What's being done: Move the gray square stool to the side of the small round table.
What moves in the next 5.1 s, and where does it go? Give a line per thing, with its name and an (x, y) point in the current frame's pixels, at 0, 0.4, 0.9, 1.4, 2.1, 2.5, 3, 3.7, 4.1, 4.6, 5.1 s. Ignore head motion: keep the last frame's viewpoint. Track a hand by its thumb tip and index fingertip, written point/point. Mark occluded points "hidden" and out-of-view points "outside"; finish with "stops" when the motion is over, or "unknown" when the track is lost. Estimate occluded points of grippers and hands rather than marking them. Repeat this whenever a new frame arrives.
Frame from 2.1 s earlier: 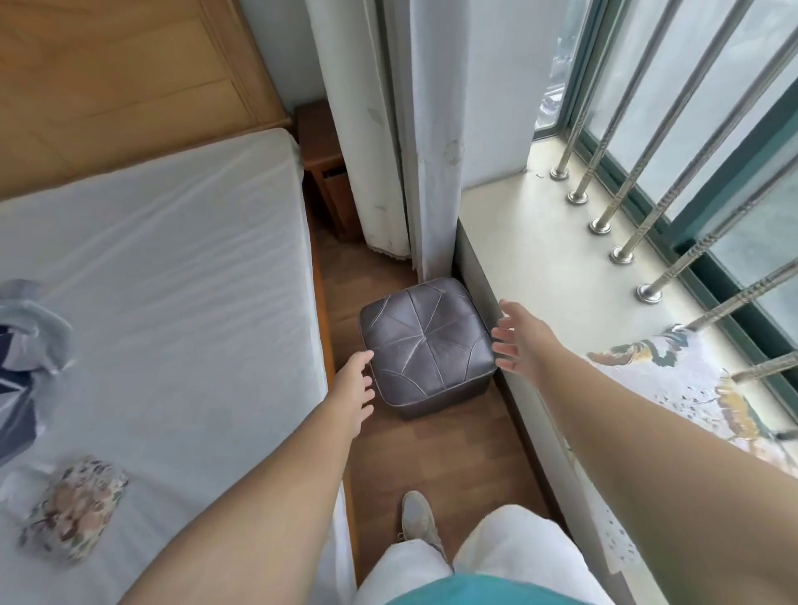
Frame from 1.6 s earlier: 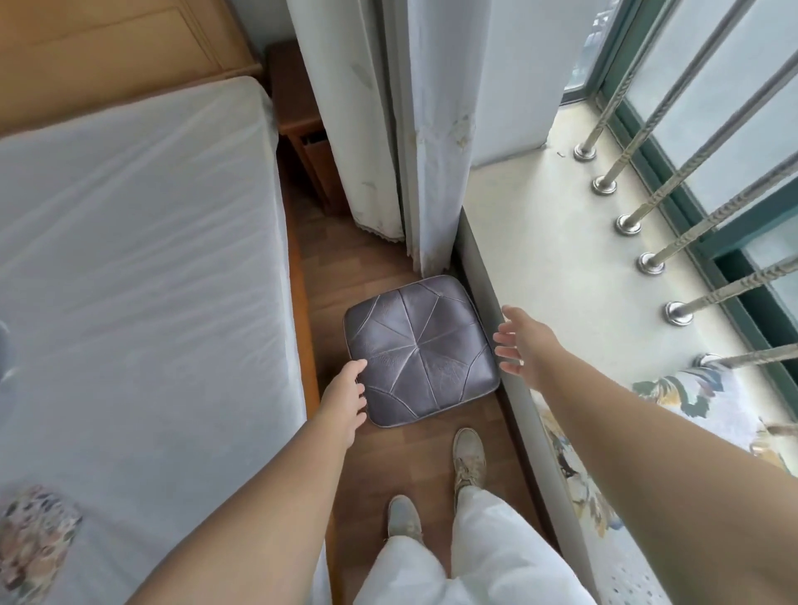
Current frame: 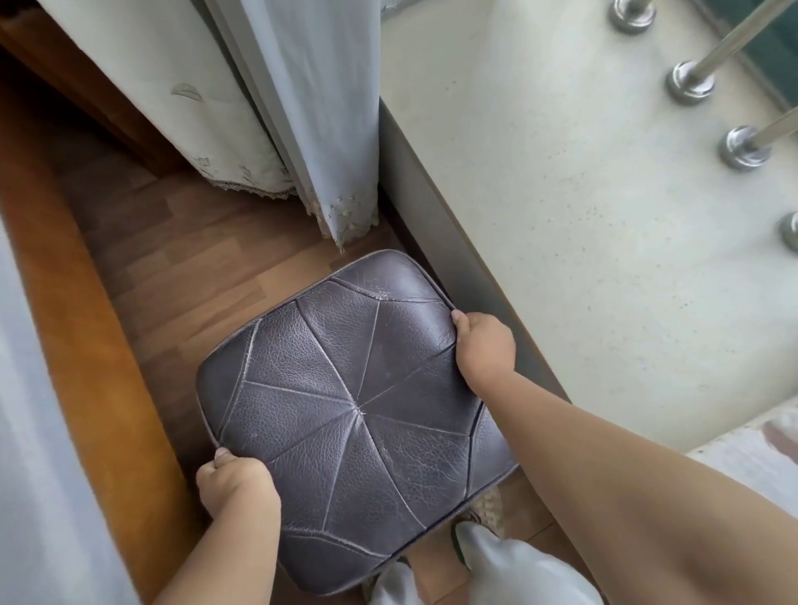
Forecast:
gray square leather stool: (359, 412) (334, 472) hidden hidden hidden hidden hidden hidden hidden outside outside
left hand: (215, 453)/(219, 468) (19, 527)/(47, 532) unknown
right hand: (462, 310)/(467, 341) (563, 310)/(582, 382) unknown

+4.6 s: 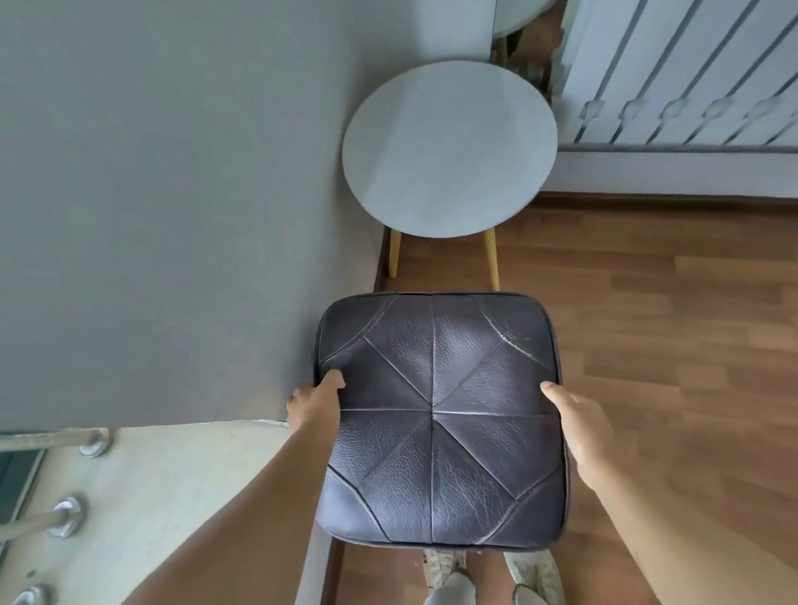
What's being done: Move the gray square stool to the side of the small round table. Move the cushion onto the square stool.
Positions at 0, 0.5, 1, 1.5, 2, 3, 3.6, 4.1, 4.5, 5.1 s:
gray square leather stool: (434, 414) (423, 405) (429, 371) stops
left hand: (341, 378)/(333, 398) (373, 372)/(357, 374) (403, 413)/(390, 390) outside unknown
right hand: (541, 383)/(536, 402) (478, 401)/(501, 404) (446, 401)/(485, 373) outside/(334, 534) unknown

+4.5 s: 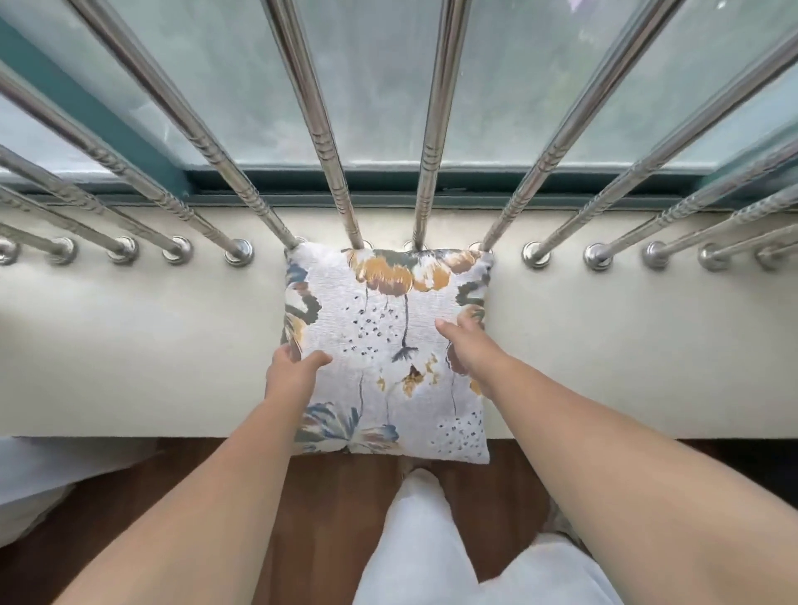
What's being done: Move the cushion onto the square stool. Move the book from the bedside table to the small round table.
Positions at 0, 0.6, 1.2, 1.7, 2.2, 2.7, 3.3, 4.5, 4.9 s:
floral cushion: (387, 349) (382, 359) (430, 388) (717, 483) outside outside outside outside outside
left hand: (326, 355)/(291, 345) (327, 342)/(303, 338) (384, 391)/(347, 383) (766, 515)/(700, 467) outside outside outside outside outside
right hand: (437, 315)/(461, 310) (443, 317)/(485, 328) (551, 341)/(558, 355) outside outside outside outside outside outside

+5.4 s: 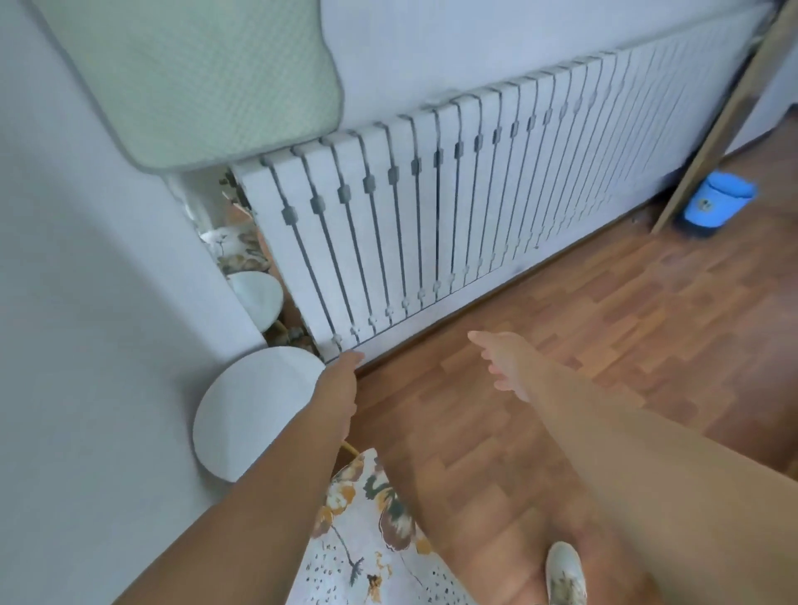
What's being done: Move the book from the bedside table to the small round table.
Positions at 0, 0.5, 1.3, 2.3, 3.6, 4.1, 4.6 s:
left hand: (364, 355)/(357, 368) (589, 135)/(561, 176) outside outside outside unknown
right hand: (468, 334)/(488, 340) (666, 150)/(660, 173) outside outside outside outside outside

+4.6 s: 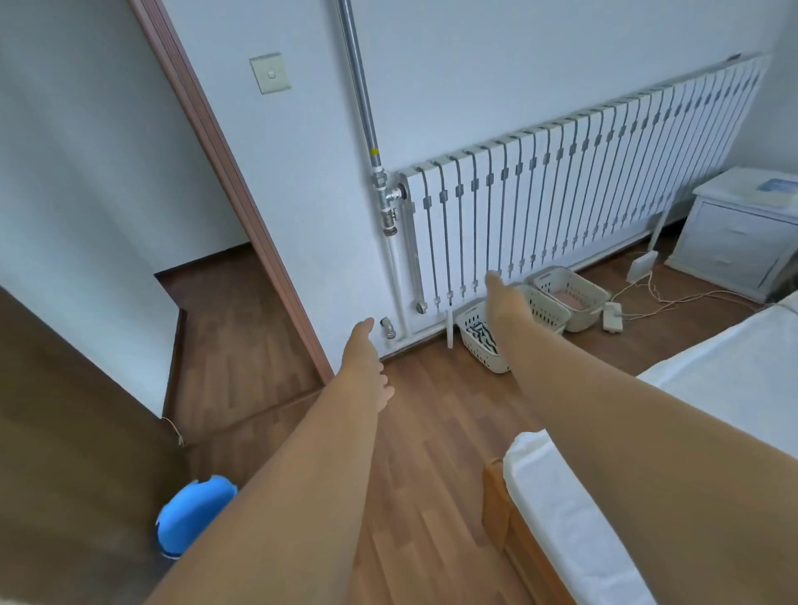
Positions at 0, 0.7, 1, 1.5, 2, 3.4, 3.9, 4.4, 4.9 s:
left hand: (380, 319)/(385, 351) (388, 239)/(392, 259) (409, 232)/(412, 252) (446, 197)/(443, 217) (509, 175)/(507, 188) (687, 155)/(679, 169) (727, 149)/(714, 167) (749, 137)/(737, 155) (749, 134)/(736, 152)
right hand: (488, 272)/(485, 299) (459, 260)/(470, 250) (454, 245)/(465, 245) (490, 200)/(488, 217) (552, 182)/(543, 193) (730, 156)/(713, 179) (777, 147)/(760, 161) outside/(785, 152) outside

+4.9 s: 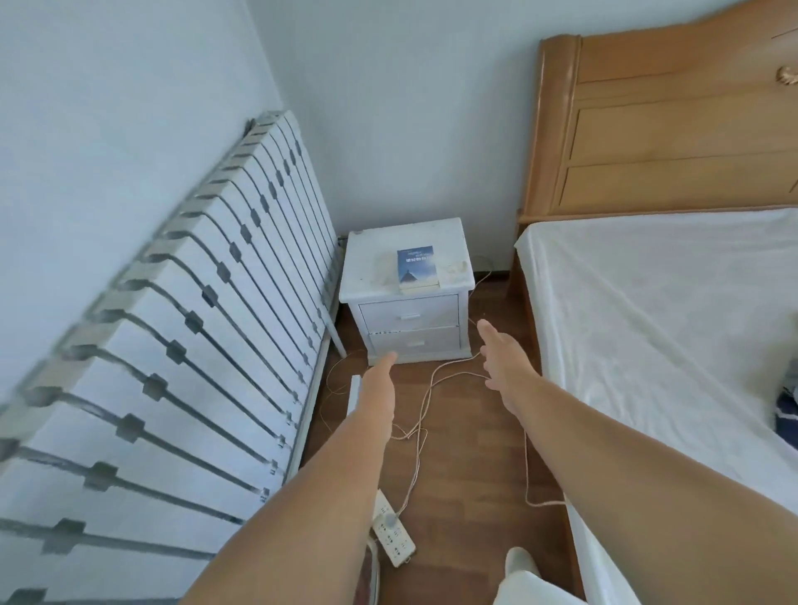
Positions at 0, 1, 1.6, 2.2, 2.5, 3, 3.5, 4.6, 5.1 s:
blue book: (416, 266) (416, 266) (416, 266) (416, 266) (417, 265) (418, 253) (378, 218) (330, 318) (348, 491)
left hand: (396, 352)/(393, 368) (416, 216)/(418, 234) (398, 210)/(395, 224) (409, 246)/(395, 260) (408, 266)/(400, 285) (415, 254)/(410, 263) (371, 219)/(376, 234) unknown
right hand: (481, 321)/(477, 339) (463, 192)/(464, 217) (434, 187)/(439, 206) (424, 226)/(430, 240) (421, 246)/(429, 258) (421, 240)/(433, 250) (377, 200)/(383, 222) (288, 297)/(323, 295) (287, 496)/(323, 475)

